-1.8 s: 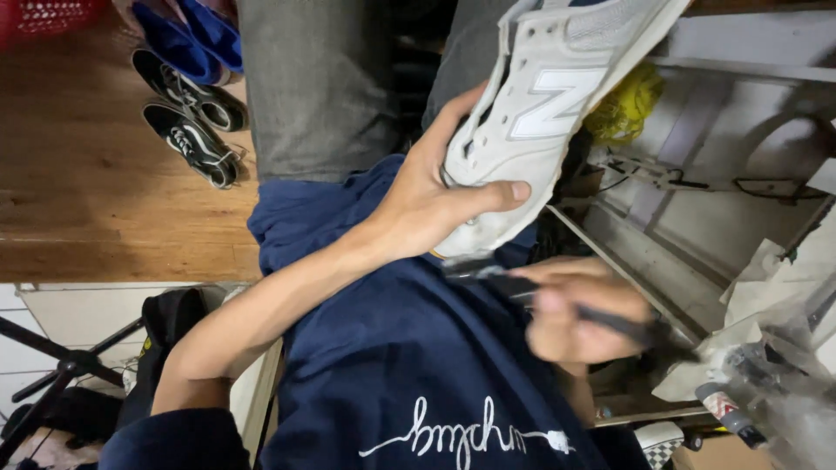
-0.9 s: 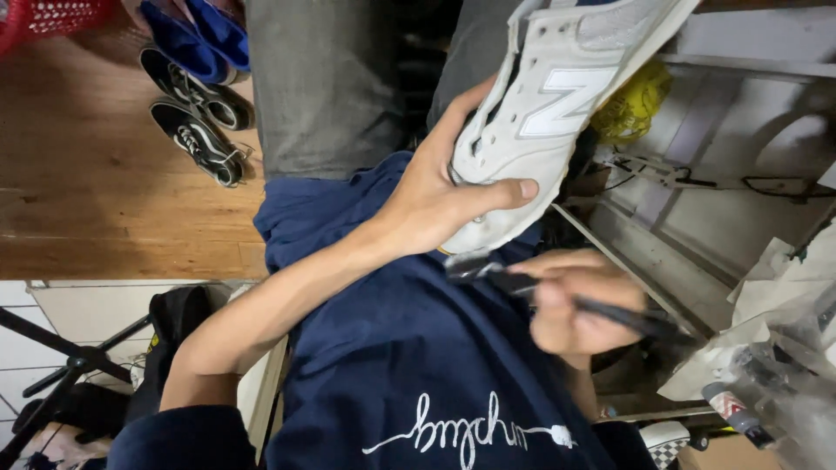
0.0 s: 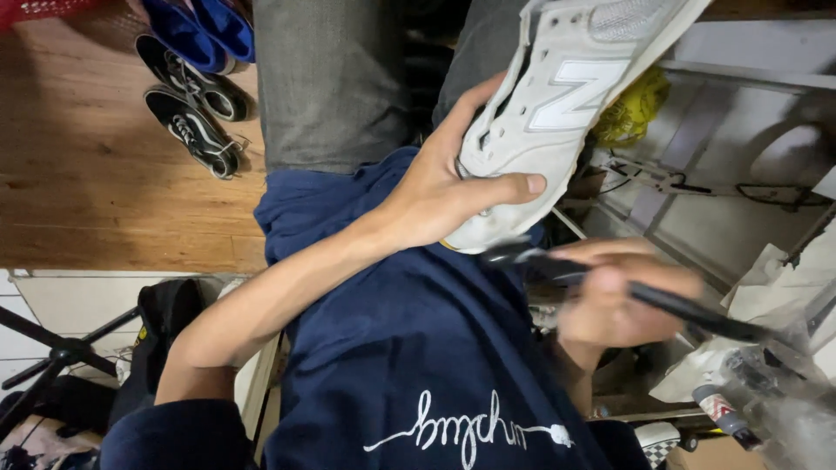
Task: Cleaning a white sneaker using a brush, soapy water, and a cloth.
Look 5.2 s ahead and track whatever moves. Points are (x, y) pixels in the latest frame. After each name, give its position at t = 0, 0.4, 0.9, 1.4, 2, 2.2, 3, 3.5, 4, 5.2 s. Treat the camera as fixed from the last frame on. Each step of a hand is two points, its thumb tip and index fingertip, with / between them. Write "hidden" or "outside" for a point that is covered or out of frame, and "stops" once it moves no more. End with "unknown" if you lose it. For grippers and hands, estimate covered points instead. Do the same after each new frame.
white New Balance sneaker: (566, 95) (567, 96) (569, 94) (571, 98) (571, 96) (572, 94) (474, 51) (495, 58) (501, 72) (506, 76)
black long-handled brush: (624, 290) (643, 289) (583, 321) (648, 307) (616, 302) (592, 323) (711, 240) (746, 247) (676, 282) (608, 267)
left hand: (527, 191)/(515, 82) (531, 194)/(515, 79) (533, 191)/(517, 80) (534, 194)/(520, 82) (535, 194)/(517, 84) (537, 191)/(519, 81) (442, 157)/(457, 80) (496, 170)/(458, 91) (507, 172)/(460, 75) (509, 177)/(465, 77)
right hand: (607, 277)/(588, 270) (628, 274)/(644, 268) (560, 309)/(574, 296) (635, 294)/(601, 273) (593, 292)/(581, 289) (567, 303)/(547, 286) (722, 210)/(750, 207) outside (790, 273)/(710, 297) (701, 274)/(675, 253)

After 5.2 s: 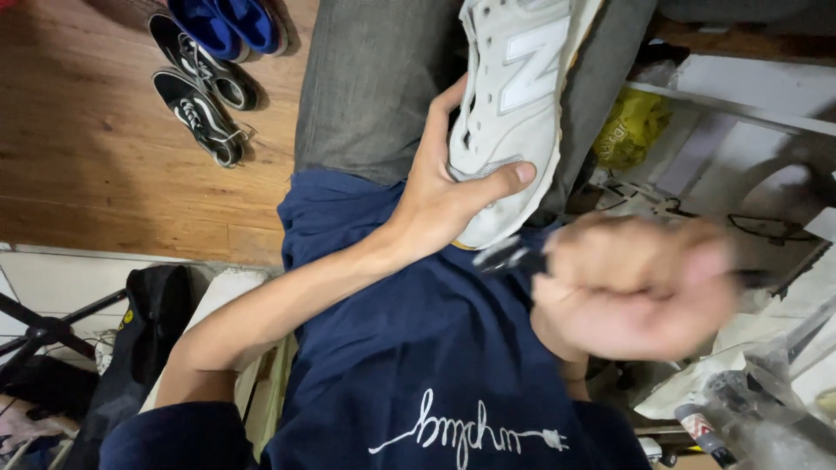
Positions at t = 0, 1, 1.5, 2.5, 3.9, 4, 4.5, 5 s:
white New Balance sneaker: (524, 81) (525, 92) (528, 101) (513, 98) (524, 98) (536, 106) (549, 108) (552, 111)
black long-handled brush: (627, 269) (639, 260) (613, 285) (659, 261) (635, 307) (617, 299) (667, 271) (666, 247)
left hand: (520, 180)/(482, 79) (520, 191)/(476, 84) (519, 199)/(477, 85) (514, 196)/(467, 88) (515, 204)/(476, 92) (515, 210)/(483, 97) (519, 217)/(497, 96) (517, 218)/(498, 95)
right hand: (717, 280)/(698, 257) (708, 265)/(709, 247) (670, 278)/(653, 313) (744, 257)/(703, 281) (740, 328)/(666, 337) (680, 308)/(628, 335) (774, 286)/(708, 294) (723, 231)/(697, 260)

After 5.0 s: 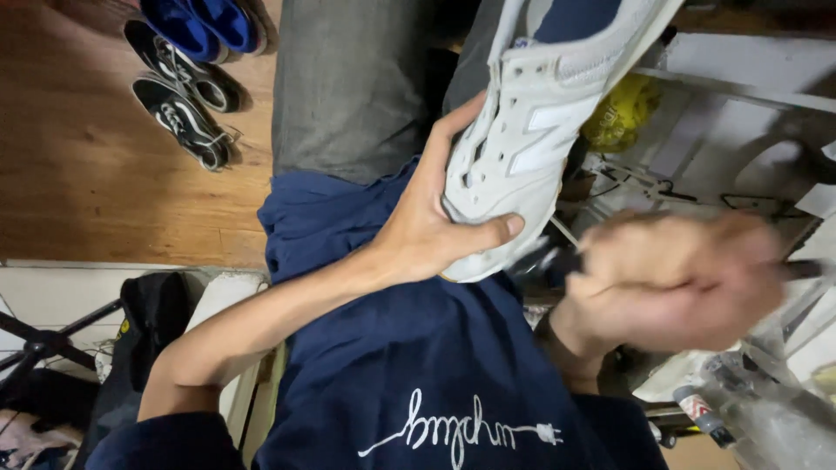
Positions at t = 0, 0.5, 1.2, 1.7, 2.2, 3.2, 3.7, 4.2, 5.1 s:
white New Balance sneaker: (545, 120) (555, 122) (563, 123) (560, 116) (559, 117) (559, 117) (557, 109) (566, 127) (573, 137)
black long-handled brush: (664, 266) (607, 299) (604, 291) (647, 296) (598, 301) (619, 320) (626, 317) (665, 273) (658, 259)
left hand: (510, 230)/(489, 104) (507, 233)/(497, 108) (508, 237)/(507, 115) (509, 226)/(502, 105) (510, 228)/(502, 108) (509, 227)/(501, 106) (508, 223)/(497, 104) (491, 233)/(509, 120) (488, 238)/(509, 122)
right hand: (723, 251)/(695, 281) (662, 287)/(625, 338) (655, 282)/(642, 320) (743, 296)/(697, 319) (699, 303)/(645, 328) (743, 357)/(667, 343) (758, 368)/(679, 353) (783, 278)/(714, 299) (776, 254)/(713, 284)

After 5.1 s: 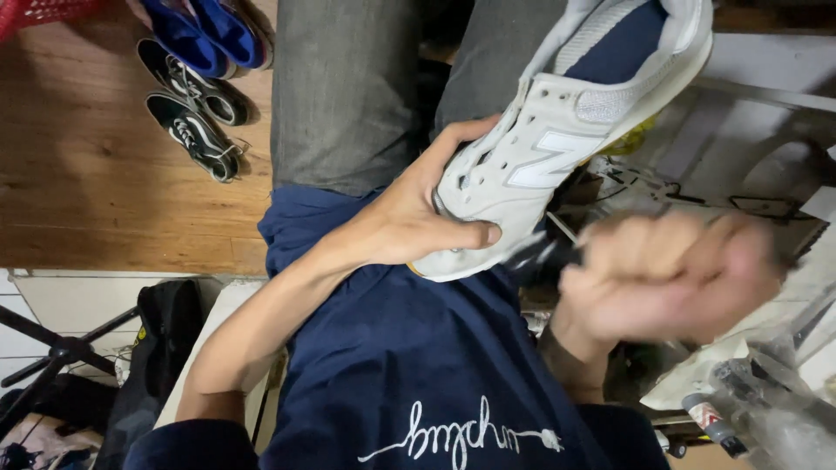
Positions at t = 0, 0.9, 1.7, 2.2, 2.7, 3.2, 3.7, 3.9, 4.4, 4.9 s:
white New Balance sneaker: (562, 141) (560, 135) (561, 139) (557, 128) (557, 123) (564, 138) (565, 148) (565, 147) (567, 143) (567, 139)
black long-handled brush: (647, 258) (619, 275) (653, 243) (577, 300) (665, 279) (655, 252) (633, 264) (653, 249) (644, 246) (647, 269)
right hand: (759, 252)/(700, 282) (715, 265)/(670, 304) (765, 218)/(721, 248) (637, 296)/(613, 324) (757, 276)/(715, 301) (764, 236)/(708, 265) (716, 255)/(690, 279) (770, 217)/(717, 254) (752, 224)/(704, 264) (760, 257)/(715, 285)

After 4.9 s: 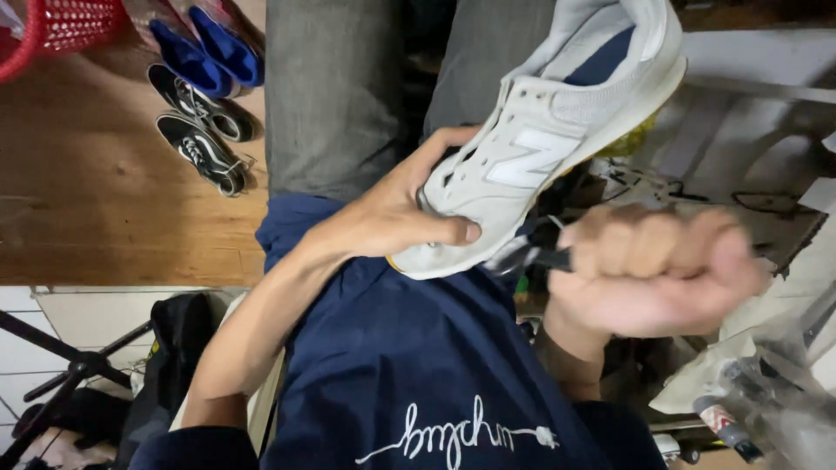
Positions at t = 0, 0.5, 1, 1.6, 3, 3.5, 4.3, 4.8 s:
black long-handled brush: (624, 262) (635, 256) (630, 233) (631, 223) (620, 247) (650, 202) (731, 298) (706, 250)
left hand: (461, 235)/(486, 141) (465, 237)/(486, 141) (467, 239)/(485, 140) (466, 237)/(486, 139) (465, 235)/(485, 134) (462, 234)/(479, 136) (452, 207)/(472, 160) (486, 220)/(476, 150)
right hand: (728, 244)/(692, 275) (738, 242)/(696, 267) (724, 198)/(691, 234) (720, 188)/(687, 228) (706, 223)/(676, 263) (753, 170)/(717, 205) outside/(789, 327) outside/(775, 279)

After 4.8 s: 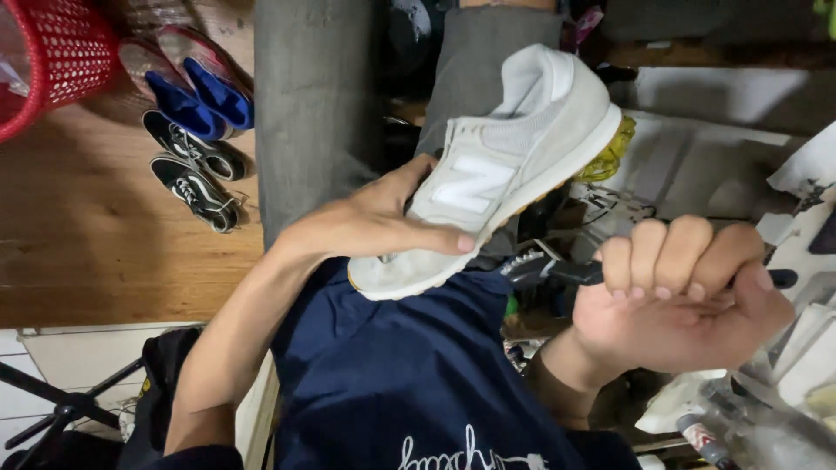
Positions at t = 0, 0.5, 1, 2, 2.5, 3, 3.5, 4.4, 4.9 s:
white New Balance sneaker: (496, 176) (488, 182) (483, 183) (495, 190) (493, 188) (491, 194) (491, 197) (497, 202) (494, 205)
black long-handled brush: (647, 274) (630, 219) (552, 209) (625, 209) (611, 236) (613, 234) (576, 224) (601, 222) (604, 231)
left hand: (458, 249)/(450, 182) (451, 235)/(451, 198) (443, 233)/(454, 199) (454, 243)/(448, 190) (465, 229)/(459, 181) (469, 233)/(451, 186) (470, 236)/(450, 187) (474, 232)/(448, 189) (478, 236)/(444, 192)
right hand: (752, 271)/(703, 298) (723, 191)/(696, 230) (608, 159)/(594, 205) (687, 183)/(660, 216) (537, 232)/(556, 212) (557, 226)/(572, 214) (534, 230)/(541, 222) (566, 212)/(571, 215) (573, 218)/(576, 225)

